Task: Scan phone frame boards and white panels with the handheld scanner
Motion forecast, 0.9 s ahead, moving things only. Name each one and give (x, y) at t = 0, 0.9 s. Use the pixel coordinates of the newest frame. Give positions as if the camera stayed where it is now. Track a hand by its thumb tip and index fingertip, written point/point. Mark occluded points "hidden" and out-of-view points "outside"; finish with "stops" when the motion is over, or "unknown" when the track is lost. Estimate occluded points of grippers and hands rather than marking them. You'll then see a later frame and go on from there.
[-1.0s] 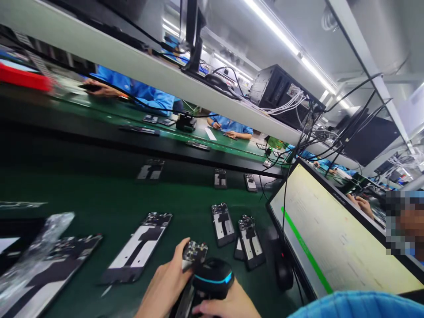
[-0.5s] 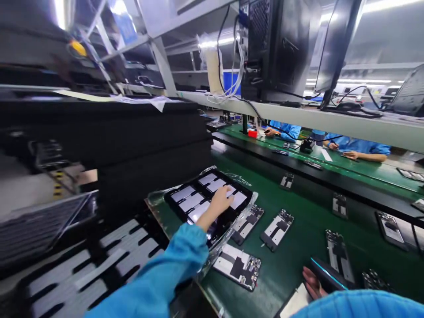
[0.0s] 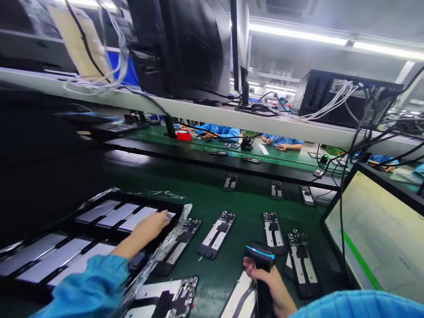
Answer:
black handheld barcode scanner: (260, 261) (255, 268)
white rectangular panel: (166, 217) (228, 235)
left hand: (169, 216)/(166, 217) (234, 226)/(236, 220)
right hand: (252, 272)/(250, 262) (248, 278)/(248, 272)

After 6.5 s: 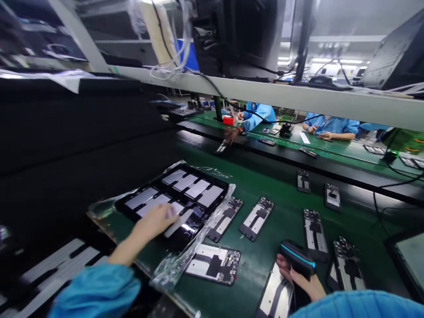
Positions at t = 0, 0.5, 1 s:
black handheld barcode scanner: (298, 262) (299, 272) (293, 278)
white rectangular panel: hidden (230, 214) (269, 233)
right hand: (291, 270)/(285, 260) (289, 291)/(287, 277) (284, 297)/(285, 290)

